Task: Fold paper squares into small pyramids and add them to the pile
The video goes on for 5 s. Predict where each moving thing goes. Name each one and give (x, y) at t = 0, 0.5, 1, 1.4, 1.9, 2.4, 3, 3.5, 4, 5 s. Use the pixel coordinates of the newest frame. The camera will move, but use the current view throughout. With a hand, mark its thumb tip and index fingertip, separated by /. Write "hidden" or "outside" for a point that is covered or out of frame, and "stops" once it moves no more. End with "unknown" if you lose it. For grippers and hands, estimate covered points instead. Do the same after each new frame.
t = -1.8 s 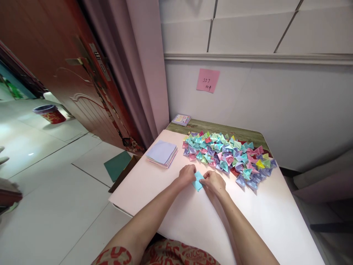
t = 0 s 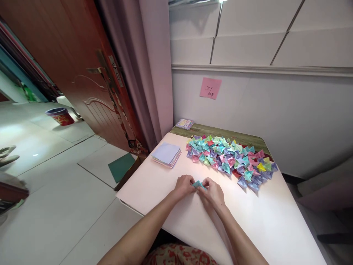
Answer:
light blue folded origami paper: (199, 185) (200, 198) (199, 184) (194, 196) (194, 211) (196, 203) (194, 187) (194, 184) (197, 174) (204, 181)
left hand: (194, 190)/(195, 186) (197, 197)/(194, 196) (200, 184)/(198, 189) (196, 197)/(192, 199) (196, 223)/(194, 224) (194, 211)/(190, 216) (195, 196)/(192, 198) (195, 183)/(191, 186) (201, 175)/(198, 175) (208, 180)/(206, 182)
right hand: (201, 188)/(203, 187) (198, 193)/(199, 198) (200, 182)/(199, 181) (196, 196)/(198, 199) (193, 215)/(196, 219) (194, 207)/(196, 211) (195, 189)/(195, 192) (193, 185)/(194, 188) (201, 180)/(200, 181) (207, 178)/(206, 181)

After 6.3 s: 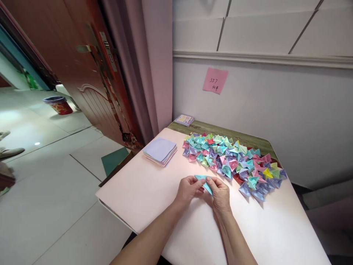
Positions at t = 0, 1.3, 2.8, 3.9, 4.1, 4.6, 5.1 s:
light blue folded origami paper: (204, 183) (196, 178) (203, 184) (200, 182) (198, 183) (198, 186) (195, 183)
left hand: (206, 181)/(203, 186) (195, 177)/(197, 175) (204, 186)/(201, 185) (199, 185)/(201, 185) (197, 182)/(198, 185) (195, 186)/(195, 189) (196, 184)/(191, 176)
right hand: (207, 178)/(206, 179) (202, 180)/(199, 178) (206, 179)/(203, 179) (206, 180)/(205, 178) (204, 183)/(201, 181) (203, 187)/(201, 187) (197, 185)/(199, 181)

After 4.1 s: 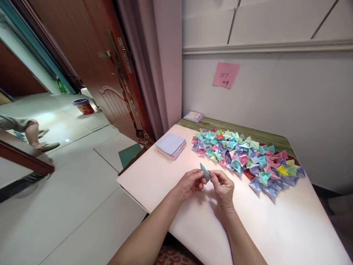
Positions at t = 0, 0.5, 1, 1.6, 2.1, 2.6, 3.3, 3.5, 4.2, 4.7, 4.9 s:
light blue folded origami paper: (205, 173) (205, 175) (203, 174) (204, 177) (204, 177) (198, 180) (204, 173) stops
left hand: (204, 172)/(206, 175) (203, 175)/(203, 178) (204, 174)/(199, 167) (206, 178)/(203, 179) (207, 176)/(202, 179) (201, 172)/(198, 170) (204, 178)/(203, 170) (204, 178)/(203, 171) (204, 174)/(204, 175) (206, 177)/(202, 174) (204, 174)/(201, 175)
right hand: (212, 173)/(209, 172) (210, 177)/(209, 177) (205, 174)/(207, 172) (208, 172)/(208, 177) (207, 173)/(207, 177) (203, 177)/(203, 173) (209, 177)/(209, 169) stops

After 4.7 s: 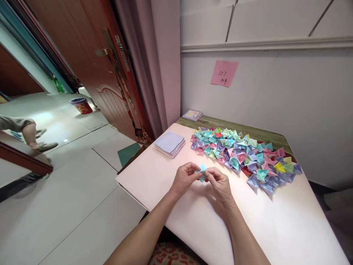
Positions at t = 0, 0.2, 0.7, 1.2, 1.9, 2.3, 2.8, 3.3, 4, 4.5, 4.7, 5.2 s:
left hand: (204, 174)/(201, 172) (202, 171)/(199, 172) (203, 174)/(202, 168) (203, 172)/(202, 171) (198, 171)/(196, 171) (203, 175)/(201, 175) (202, 174)/(197, 167) (202, 181)/(198, 183) (203, 174)/(201, 175) stops

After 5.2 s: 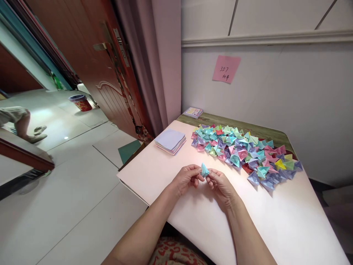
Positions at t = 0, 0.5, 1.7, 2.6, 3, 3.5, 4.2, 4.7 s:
light blue folded origami paper: (205, 171) (206, 174) (201, 171) (201, 168) (201, 170) (200, 171) (202, 174) (198, 175)
left hand: (202, 168)/(202, 173) (205, 172)/(203, 176) (208, 175)/(202, 177) (205, 171)/(203, 174) (207, 174)/(205, 176) (207, 175)/(206, 177) (202, 172)/(199, 176) (189, 160)/(187, 172)
right hand: (206, 171)/(204, 174) (209, 172)/(208, 176) (205, 172)/(204, 166) (208, 174)/(202, 169) (205, 173)/(203, 165) (204, 174)/(201, 170) (204, 172)/(203, 176) (223, 164)/(217, 163)

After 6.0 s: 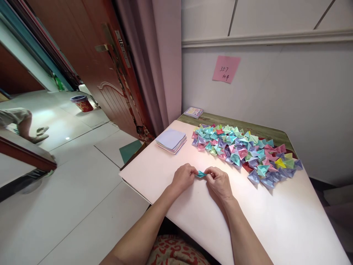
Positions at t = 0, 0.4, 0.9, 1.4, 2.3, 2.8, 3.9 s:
light blue folded origami paper: (201, 174) (199, 175) (201, 171) (202, 166) hidden hidden (202, 165)
left hand: (192, 175)/(198, 176) (195, 173)/(196, 175) (197, 171)/(199, 168) (199, 169)/(201, 167) (200, 162)/(203, 165) stops
right hand: (209, 175)/(205, 175) (205, 175)/(203, 177) (207, 173)/(204, 170) (206, 170)/(204, 168) (209, 166)/(205, 167) (207, 166)/(206, 166) unknown

